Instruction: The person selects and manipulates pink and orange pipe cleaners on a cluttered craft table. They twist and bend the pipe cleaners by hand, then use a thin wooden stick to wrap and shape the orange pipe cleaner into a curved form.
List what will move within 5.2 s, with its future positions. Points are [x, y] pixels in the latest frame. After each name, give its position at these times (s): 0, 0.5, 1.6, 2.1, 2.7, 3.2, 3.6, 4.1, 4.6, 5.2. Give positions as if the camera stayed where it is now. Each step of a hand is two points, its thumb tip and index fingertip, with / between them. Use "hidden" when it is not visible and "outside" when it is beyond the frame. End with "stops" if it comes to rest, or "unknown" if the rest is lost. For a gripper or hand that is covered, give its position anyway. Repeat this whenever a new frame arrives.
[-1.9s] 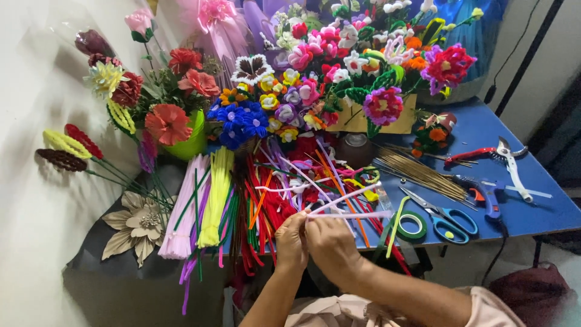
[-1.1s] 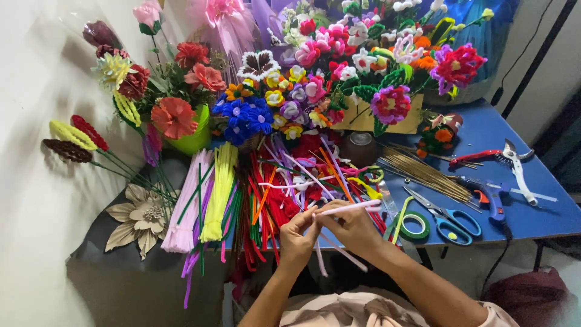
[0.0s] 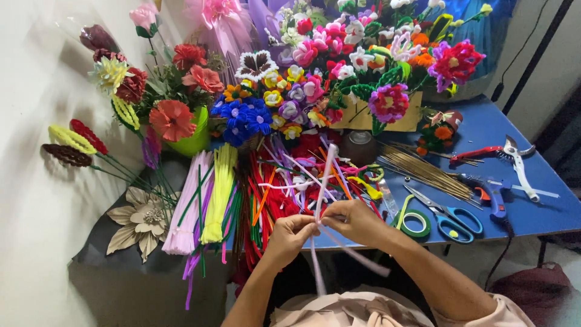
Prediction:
twisted pair of pink pipe cleaners: [318, 223] [316, 229] [319, 226] [324, 232] [310, 229] [306, 227] [313, 234] [317, 235] [317, 229] [312, 226]
left hand: [317, 225]/[322, 222] [318, 232]/[320, 236] [322, 224]/[318, 228] [326, 232]/[325, 233] [310, 226]/[307, 228] [300, 222]/[300, 224] [310, 229]/[308, 233] [315, 229]/[310, 235] [312, 226]/[310, 228] [294, 225]/[300, 222]
right hand: [321, 222]/[321, 224] [320, 222]/[319, 223] [330, 221]/[324, 225] [331, 218]/[327, 227] [335, 239]/[325, 222] [344, 236]/[332, 234] [338, 240]/[326, 237] [326, 243]/[321, 231] [332, 235]/[325, 232] [339, 232]/[332, 228]

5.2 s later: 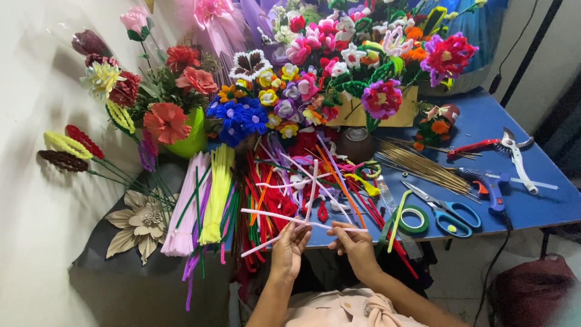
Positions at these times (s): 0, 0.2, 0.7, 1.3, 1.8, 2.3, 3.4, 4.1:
left hand: [292, 223]/[298, 220] [286, 224]/[293, 218] [215, 256]/[207, 246] [292, 303]/[298, 297] stops
right hand: [336, 229]/[330, 225] [337, 229]/[331, 225] [346, 236]/[340, 234] [364, 260]/[361, 258] [365, 261]/[361, 257] [366, 259]/[361, 257] [367, 257]/[362, 257] [361, 269]/[358, 266]

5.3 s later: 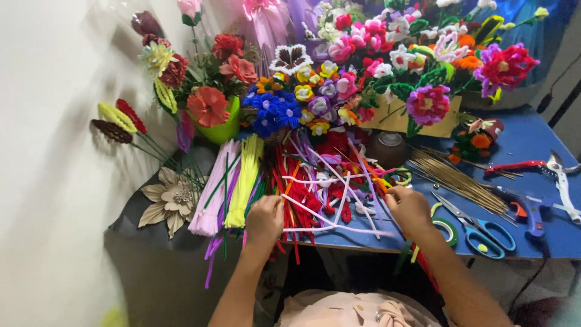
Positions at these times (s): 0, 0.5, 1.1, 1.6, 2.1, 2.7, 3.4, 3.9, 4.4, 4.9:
orange pipe cleaner: [289, 186] [284, 182] [250, 175] [321, 185] [320, 188] [321, 208] [311, 204] [325, 215] [333, 205] [321, 219]
orange pipe cleaner: [386, 189] [389, 177] [387, 176] [328, 194] [332, 188] [324, 207] [315, 204] [336, 216] [341, 205] [325, 219]
left hand: [283, 206]/[284, 204] [276, 200]/[276, 197] [230, 208]/[231, 208] [319, 241]/[321, 243] [336, 244]/[337, 247] [324, 206]/[326, 199] [309, 189]/[309, 186] [332, 211]/[331, 205] [338, 221]/[339, 211] [328, 205]/[330, 203]
right hand: [388, 196]/[385, 193] [394, 189]/[393, 181] [393, 191]/[390, 184] [329, 211]/[322, 211] [334, 213]/[330, 209] [330, 235]/[325, 234] [329, 245]/[328, 229] [349, 198]/[351, 200] [346, 193]/[345, 198] [336, 207]/[331, 210]

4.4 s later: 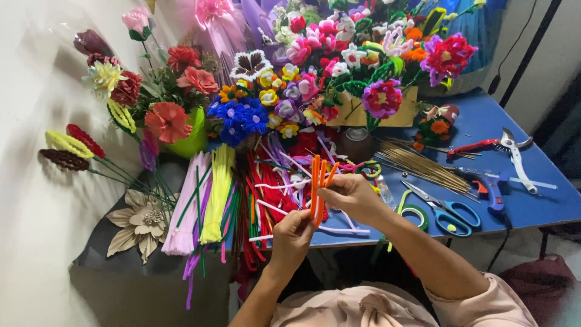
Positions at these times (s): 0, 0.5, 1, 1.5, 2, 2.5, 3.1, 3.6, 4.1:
orange pipe cleaner: [313, 204] [303, 220] [303, 237] [302, 242] [308, 229] [318, 245] [329, 267] [332, 274] [336, 277]
orange pipe cleaner: [320, 204] [305, 220] [306, 235] [317, 244] [317, 224] [325, 242] [334, 265] [335, 272] [340, 273]
left hand: [316, 221]/[316, 211] [305, 207]/[306, 204] [305, 232]/[310, 228] [309, 241]/[305, 239] [312, 230]/[309, 231] [329, 239]/[325, 241] [333, 266]/[335, 262] [333, 279]/[334, 272] [342, 280]/[341, 279]
right hand: [319, 193]/[319, 197] [313, 207]/[309, 211] [306, 238]/[307, 239] [343, 248]/[344, 249] [345, 263]/[350, 260] [340, 262]/[345, 261] [334, 274]/[334, 268] [335, 281]/[331, 270] [336, 284]/[337, 279]

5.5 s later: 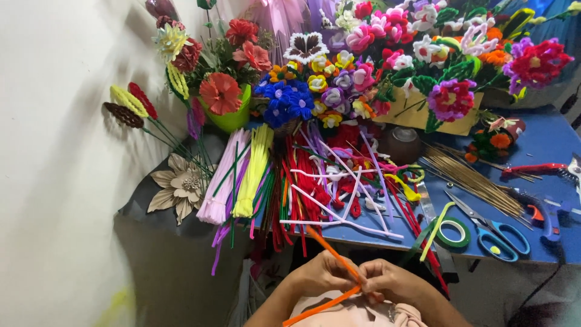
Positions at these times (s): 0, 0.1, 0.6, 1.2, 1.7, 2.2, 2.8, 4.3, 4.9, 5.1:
orange pipe cleaner: [359, 285] [360, 286] [349, 259] [352, 273] [344, 278] [342, 259] [341, 257] [336, 249] [336, 259] [337, 263]
orange pipe cleaner: [362, 282] [363, 284] [352, 254] [355, 272] [354, 275] [351, 257] [347, 251] [342, 243] [345, 256] [345, 261]
left hand: [356, 287]/[365, 281] [357, 286]/[363, 279] [352, 255]/[348, 264] [348, 272]/[361, 270] [350, 271]/[350, 277] [347, 258]/[348, 259] [344, 258]/[340, 256] [340, 246]/[342, 250] [341, 254]/[346, 257] [343, 259]/[344, 267]
right hand: [361, 286]/[363, 285] [362, 287]/[363, 285] [356, 262]/[360, 268] [352, 278]/[355, 280] [353, 278]/[356, 279] [354, 261]/[360, 256] [352, 258]/[351, 252] [347, 257]/[341, 248] [343, 262]/[324, 257] [341, 266]/[332, 273]

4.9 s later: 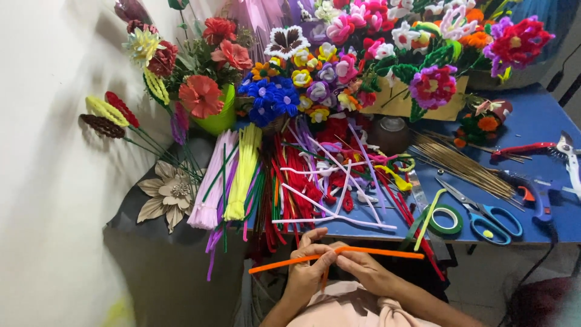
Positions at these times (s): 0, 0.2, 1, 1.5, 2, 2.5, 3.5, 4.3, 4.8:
orange pipe cleaner: [330, 254] [331, 258] [329, 250] [332, 252] [321, 226] [322, 225] [303, 226] [320, 241] [294, 242]
orange pipe cleaner: [339, 251] [339, 255] [341, 251] [337, 244] [326, 222] [325, 222] [309, 222] [331, 245] [302, 240]
left hand: [334, 250]/[339, 252] [336, 254]/[338, 262] [330, 247]/[336, 250] [333, 249]/[335, 256] [323, 226]/[328, 225] [319, 230]/[328, 226] [307, 225]/[310, 225] [320, 239]/[324, 242] [295, 240]/[298, 240]
right hand: [337, 257]/[318, 253] [335, 261]/[327, 268] [346, 255]/[342, 243] [340, 242]/[334, 237] [329, 254]/[322, 264] [333, 251]/[321, 257] [339, 250]/[331, 240] [342, 250]/[341, 250] [399, 241]/[391, 236]

